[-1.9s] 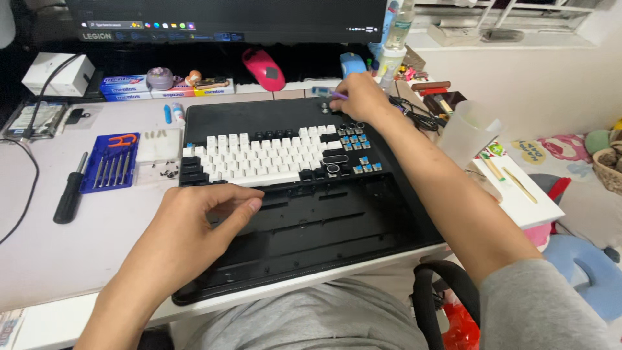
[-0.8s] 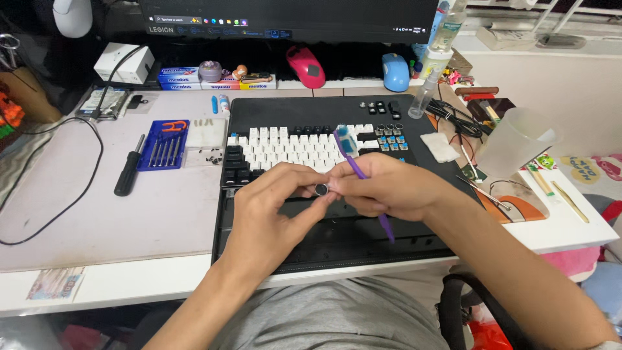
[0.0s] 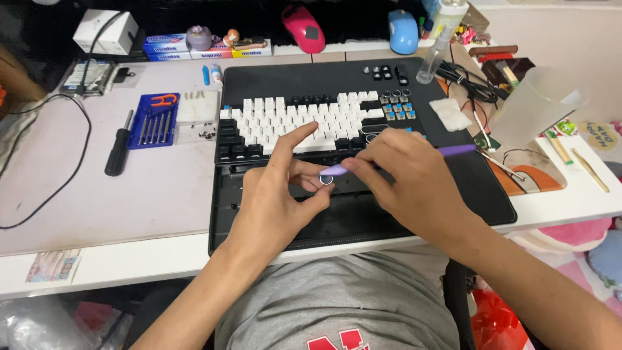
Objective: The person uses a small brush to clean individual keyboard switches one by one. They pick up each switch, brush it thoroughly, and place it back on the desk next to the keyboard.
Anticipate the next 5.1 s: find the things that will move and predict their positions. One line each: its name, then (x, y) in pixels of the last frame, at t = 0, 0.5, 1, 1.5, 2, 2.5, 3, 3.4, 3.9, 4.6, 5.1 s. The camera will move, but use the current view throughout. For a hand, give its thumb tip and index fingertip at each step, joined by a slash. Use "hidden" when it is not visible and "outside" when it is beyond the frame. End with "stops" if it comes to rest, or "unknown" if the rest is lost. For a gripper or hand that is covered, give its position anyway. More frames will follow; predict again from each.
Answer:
purple toothbrush: (397, 160) (406, 157) (404, 155) (420, 150) (382, 180) (378, 181) (386, 191) (402, 173) (438, 117) (430, 120) (431, 120)
round silver-rimmed keycap: (327, 179) (329, 171) (330, 170) (327, 165) (341, 176) (342, 168) (340, 169) (358, 164) hidden hidden hidden
left hand: (330, 191)/(317, 126) (336, 183)/(339, 148) (334, 174)/(335, 158) (330, 172)/(331, 165) (336, 176)/(342, 168) (335, 172)/(340, 166) (339, 178)/(344, 170) (349, 192)/(357, 169) (348, 203)/(357, 192) (351, 203)/(358, 193) (339, 139)/(349, 129)
right hand: (347, 162)/(360, 166) (356, 168)/(369, 168) (366, 154)/(372, 158) (375, 148)/(381, 150) (358, 180)/(339, 166) (352, 175)/(340, 157) (353, 178)/(347, 173) (361, 172)/(365, 166) (420, 119)/(412, 108) (406, 119)/(400, 110) (411, 119)/(405, 112)

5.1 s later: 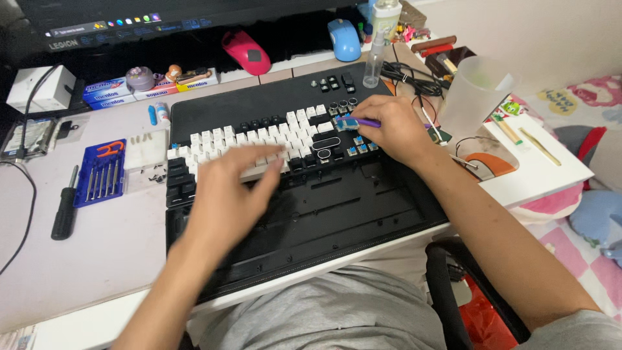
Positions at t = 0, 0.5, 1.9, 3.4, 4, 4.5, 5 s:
purple toothbrush: (376, 123) (379, 119) (397, 178) (386, 191) (390, 184) (395, 192) (420, 178)
round silver-rimmed keycap: (314, 84) (313, 82) (341, 200) (327, 204) (331, 200) (328, 199) (330, 161)
left hand: (277, 164)/(286, 152) (309, 88)/(311, 68) (337, 212)/(331, 178) (331, 208)/(331, 195) (339, 214)/(328, 189) (337, 212)/(329, 187) (338, 166)/(334, 145)
right hand: (357, 126)/(351, 120) (362, 120)/(354, 116) (377, 180)/(375, 174) (362, 194)/(364, 187) (368, 184)/(368, 182) (371, 194)/(371, 187) (390, 181)/(386, 180)

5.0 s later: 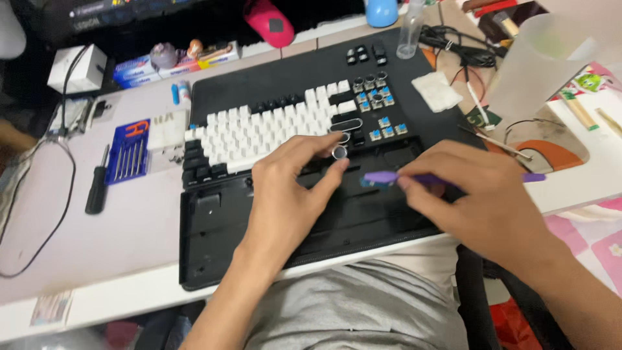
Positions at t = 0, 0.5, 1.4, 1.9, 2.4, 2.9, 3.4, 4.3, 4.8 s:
purple toothbrush: (442, 179) (440, 195) (441, 194) (439, 197) (438, 191) (437, 190) (423, 170) (378, 203) (383, 203)
round silver-rimmed keycap: (339, 153) (362, 92) hidden hidden (359, 92) stops
round silver-rimmed keycap: (350, 52) (350, 52) (350, 52) (350, 52) (350, 52) (341, 52) (324, 156) (326, 214) (330, 214)
left hand: (345, 161)/(341, 137) (361, 92)/(358, 91) (347, 100)/(344, 111) (347, 102)/(349, 111) (325, 54)/(352, 45) (333, 58)/(335, 55) (312, 164)/(338, 145) (325, 228)/(321, 208) (330, 228)/(321, 204)
right hand: (405, 180)/(401, 178) (395, 207)/(395, 209) (397, 203)/(395, 207) (395, 207)/(395, 210) (398, 203)/(392, 200) (396, 198)/(390, 198) (406, 162)/(410, 157) (360, 200)/(360, 196) (358, 202)/(359, 197)

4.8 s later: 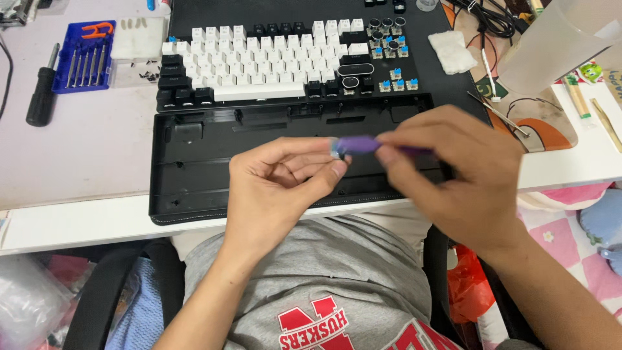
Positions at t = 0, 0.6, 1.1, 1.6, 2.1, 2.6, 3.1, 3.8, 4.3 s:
purple toothbrush: (408, 149) (422, 147) (442, 135) (404, 184) (440, 37) (421, 26) (423, 48) (464, 101) (465, 109)
round silver-rimmed keycap: (343, 156) (337, 162) (347, 158) (351, 157) hidden hidden hidden (394, 36) (394, 36)
square black keycap: outside outside outside outside outside outside outside (363, 30) (346, 82)
left hand: (343, 171)/(336, 144) (339, 171)/(332, 125) (344, 177)/(337, 129) (353, 168)/(362, 156) (347, 163)/(360, 148) (323, 59)/(335, 53) outside outside (350, 97)/(345, 53)
right hand: (380, 145)/(383, 140) (373, 152)/(375, 148) (392, 134)/(391, 130) (364, 175)/(351, 164) (408, 38)/(417, 46) (389, 34)/(392, 28) (422, 43)/(383, 37) (437, 101)/(425, 75) (450, 107)/(441, 101)

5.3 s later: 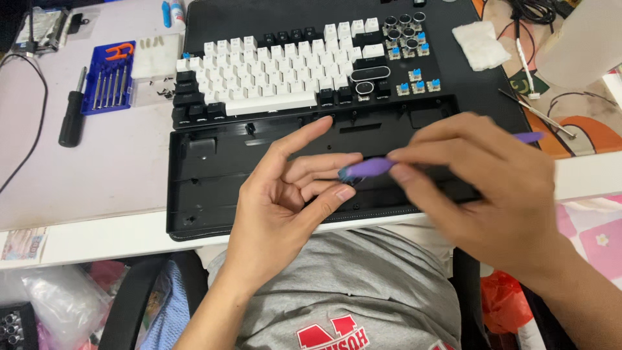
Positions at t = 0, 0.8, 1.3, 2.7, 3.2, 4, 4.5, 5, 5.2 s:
purple toothbrush: (435, 157) (434, 155) (435, 150) (466, 150) (461, 147) (452, 153) (448, 187) (451, 20) (443, 26)
square black keycap: (351, 181) (354, 178) (345, 159) (349, 160) (350, 174) (362, 160) (378, 160) hidden hidden
left hand: (348, 194)/(328, 120) (354, 195)/(343, 132) (349, 179)/(346, 146) (351, 174)/(331, 120) (352, 185)/(334, 119) (349, 165)/(366, 144) (360, 176)/(370, 149) (363, 191)/(375, 165) (364, 192)/(377, 167)
right hand: (394, 160)/(398, 154) (395, 156)/(398, 150) (402, 151)/(404, 148) (394, 156)/(395, 158) (391, 159)/(387, 155) (396, 165)/(402, 135) (393, 174)/(383, 169) (428, 29)/(443, 44) (424, 37)/(433, 42)

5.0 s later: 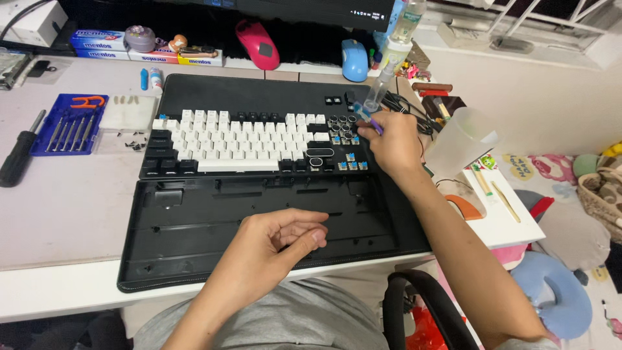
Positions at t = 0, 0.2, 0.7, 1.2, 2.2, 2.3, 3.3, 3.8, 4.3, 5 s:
purple toothbrush: (375, 125) (370, 128) (366, 112) (336, 88) (341, 201) (325, 210) (345, 220) (353, 215) (326, 228) (325, 233)
square black keycap: (328, 100) (328, 100) (328, 100) (329, 102) (274, 216) (274, 219) (274, 232) (269, 229) (270, 239) (267, 233)
left hand: (323, 237)/(330, 218) (324, 238)/(332, 220) (322, 240)/(331, 225) (320, 238)/(332, 226) (284, 226)/(272, 205) (282, 232)/(273, 208) (278, 243)/(279, 221) (277, 239)/(273, 220) (279, 251)/(265, 233) (274, 249)/(266, 209)
right hand: (361, 128)/(371, 139) (358, 132)/(364, 137) (363, 120)/(352, 123) (334, 103)/(331, 90) (319, 213)/(311, 184) (323, 208)/(306, 199) (291, 233)/(309, 230) (305, 220)/(318, 220) (305, 233)/(312, 228) (302, 236)/(308, 235)

